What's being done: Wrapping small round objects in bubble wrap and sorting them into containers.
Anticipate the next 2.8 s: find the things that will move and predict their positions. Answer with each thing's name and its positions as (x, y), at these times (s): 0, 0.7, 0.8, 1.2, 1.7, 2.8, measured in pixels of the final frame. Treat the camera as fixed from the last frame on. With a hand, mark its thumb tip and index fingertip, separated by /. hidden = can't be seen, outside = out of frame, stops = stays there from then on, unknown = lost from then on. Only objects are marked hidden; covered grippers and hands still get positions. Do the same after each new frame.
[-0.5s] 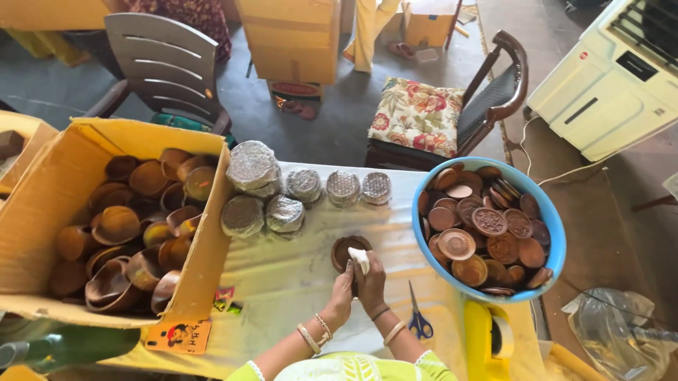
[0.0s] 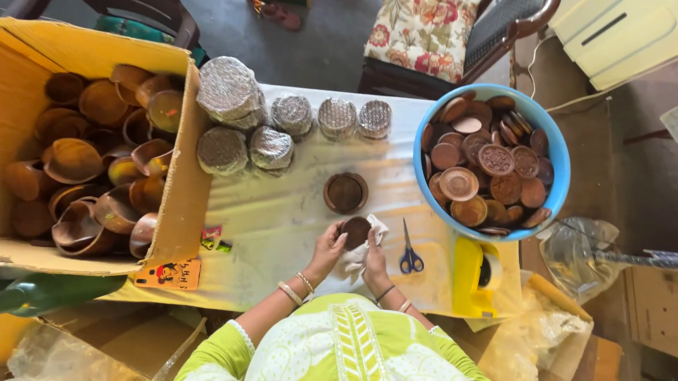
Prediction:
small round carved wooden lid: (356, 232) (338, 196) (339, 195) (340, 194) (349, 192) hidden
white wiping cloth: (361, 254) (379, 262) (381, 263) (409, 263) (406, 262) (402, 281)
left hand: (349, 235)/(351, 225) (331, 189)/(332, 180) (329, 190)/(333, 182) (339, 209)/(339, 181) (352, 207)/(351, 173) (445, 132)/(447, 114)
right hand: (372, 230)/(360, 228) (395, 247)/(386, 247) (397, 250)/(389, 249) (417, 252)/(417, 251) (410, 248)/(423, 244) (408, 257)/(421, 251)

